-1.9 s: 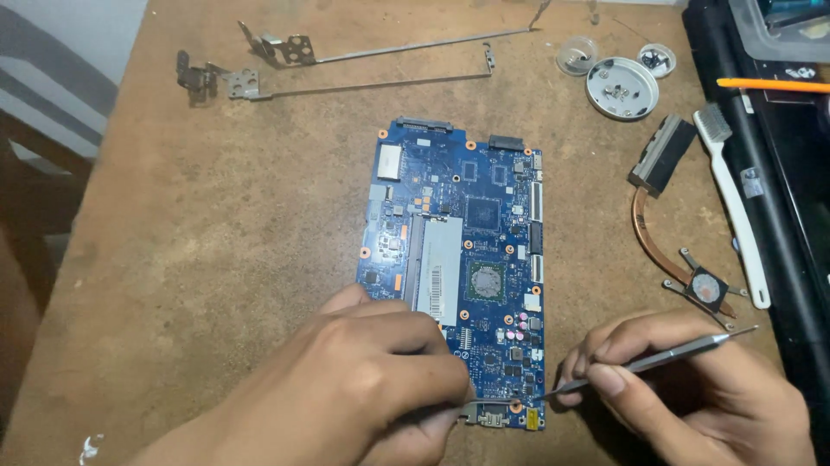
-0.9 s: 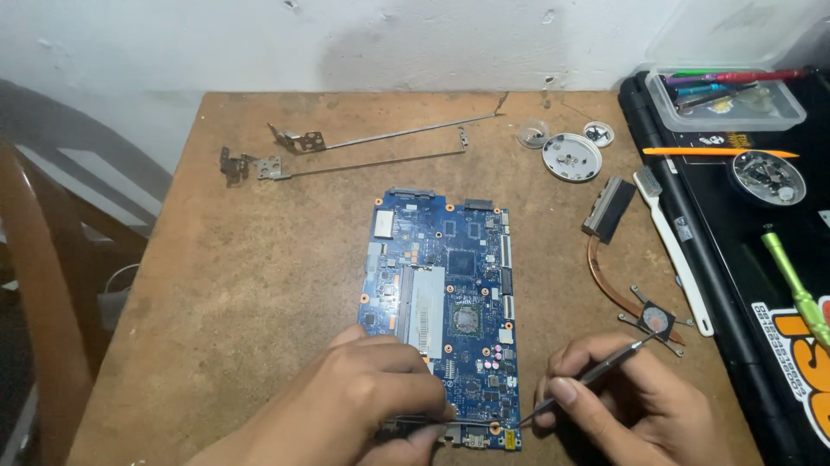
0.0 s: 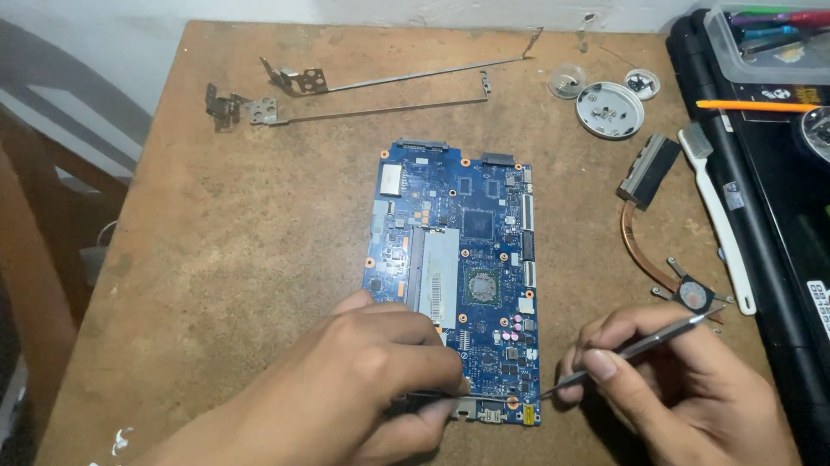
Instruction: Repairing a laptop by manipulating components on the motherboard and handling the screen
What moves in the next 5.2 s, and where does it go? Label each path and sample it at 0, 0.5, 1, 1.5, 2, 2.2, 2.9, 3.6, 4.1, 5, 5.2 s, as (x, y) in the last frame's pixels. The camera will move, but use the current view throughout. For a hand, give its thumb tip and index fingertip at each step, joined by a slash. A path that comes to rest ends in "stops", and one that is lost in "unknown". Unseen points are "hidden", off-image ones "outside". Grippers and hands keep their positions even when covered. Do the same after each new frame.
metal tweezers: (450, 396) (457, 395) (464, 392) (464, 393) (467, 394) (466, 395) (463, 389) (467, 385) (465, 384) (450, 356) (463, 348)
double-ended metal pry tool: (633, 351) (634, 351) (637, 345) (639, 338) (638, 332) (634, 338) (629, 343) (631, 350) (636, 358) (656, 330) (646, 334)
left hand: (449, 414)/(449, 399) (445, 408)/(444, 399) (457, 400)/(446, 400) (456, 406)/(448, 398) (452, 403)/(445, 398) (451, 403)/(442, 398) (456, 394)/(438, 390) (458, 392)/(441, 391) (453, 392)/(440, 391) (450, 358)/(448, 351) (453, 349)/(467, 333)
right hand: (594, 368)/(598, 355) (592, 361)/(601, 350) (601, 352)/(607, 337) (598, 355)/(606, 340) (603, 344)/(612, 331) (598, 350)/(607, 337) (595, 356)/(603, 337) (588, 363)/(598, 346) (591, 373)/(600, 352) (628, 341)/(630, 321) (623, 345)/(624, 323)

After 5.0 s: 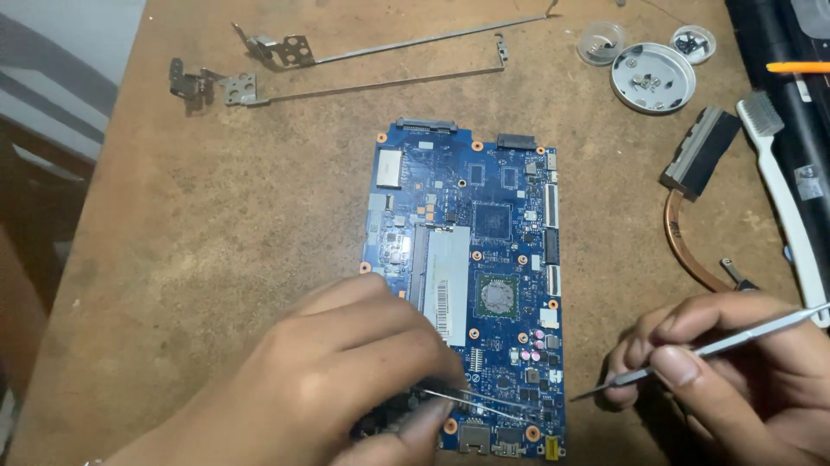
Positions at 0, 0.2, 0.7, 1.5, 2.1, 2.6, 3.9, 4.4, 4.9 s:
blue laptop motherboard: (462, 283) (462, 283) (462, 283) (462, 283) (475, 288) (504, 279) (482, 374) (480, 374) (474, 364)
metal tweezers: (453, 396) (469, 389) (409, 353) (385, 311) (374, 281) (353, 253) (235, 223) (243, 214) (249, 210)
double-ended metal pry tool: (704, 351) (690, 353) (734, 341) (677, 381) (716, 369) (778, 331) hidden hidden hidden
left hand: (452, 401)/(451, 386) (456, 391)/(473, 367) (429, 369)/(432, 348) (387, 325)/(376, 306) (357, 297)/(368, 302) (343, 264)/(347, 279) (229, 200)/(241, 231) (242, 195)/(250, 219) (249, 194)/(254, 222)
right hand: (667, 361)/(670, 338) (660, 365)/(662, 339) (710, 369)/(646, 373) (538, 459)/(669, 462) (609, 413)/(707, 396) (668, 382)/(746, 364) unknown

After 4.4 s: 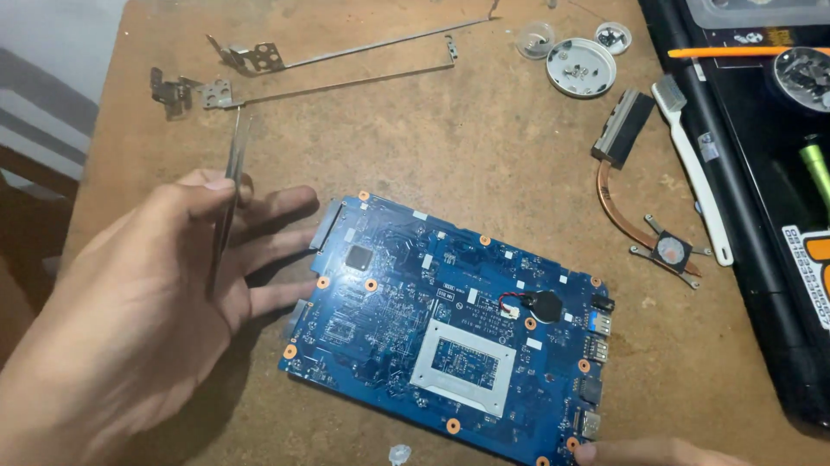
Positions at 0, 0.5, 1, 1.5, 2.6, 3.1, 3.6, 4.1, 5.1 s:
metal tweezers: (230, 201) (235, 197) (279, 205) (442, 419) (509, 424) (512, 423) (508, 423) stops
double-ended metal pry tool: hidden hidden (713, 379) (689, 386) (652, 392) (654, 398) (649, 398) (649, 395) (664, 427)
left hand: (227, 186)/(236, 204) (234, 184)/(239, 206) (271, 217)/(300, 224) (445, 420)/(434, 403) (510, 422)/(495, 412) (510, 423)/(497, 415) (504, 420)/(495, 416) stops

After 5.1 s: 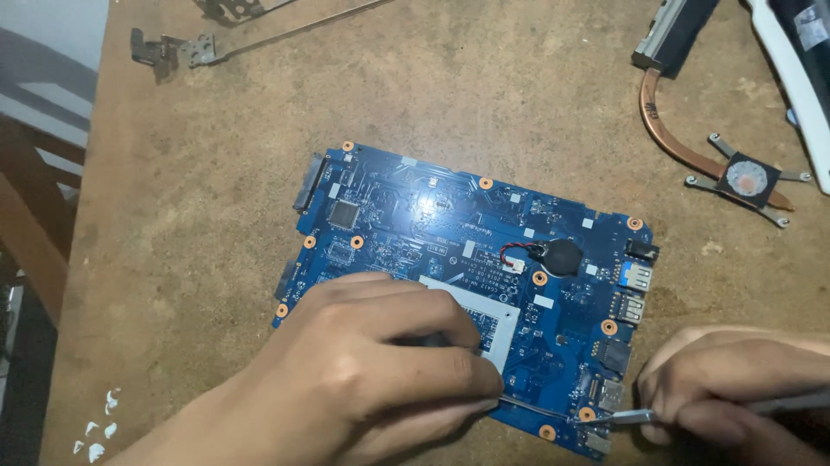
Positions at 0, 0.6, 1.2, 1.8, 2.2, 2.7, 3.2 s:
metal tweezers: (503, 399) (507, 400) (464, 423) outside (542, 461) (551, 460) (554, 454)
double-ended metal pry tool: (733, 409) (735, 396) (787, 347) (725, 337) (726, 346) (738, 302) (732, 353)
left hand: (495, 393)/(494, 388) (501, 401)/(501, 387) (488, 438)/(468, 422) outside outside (490, 462)/outside (509, 463)/outside
right hand: (684, 403)/(676, 430) (688, 393)/(687, 450) (770, 327)/(735, 372) (693, 349)/(660, 364) (691, 358)/(659, 370) (739, 300)/(685, 308) (696, 365)/(653, 373)

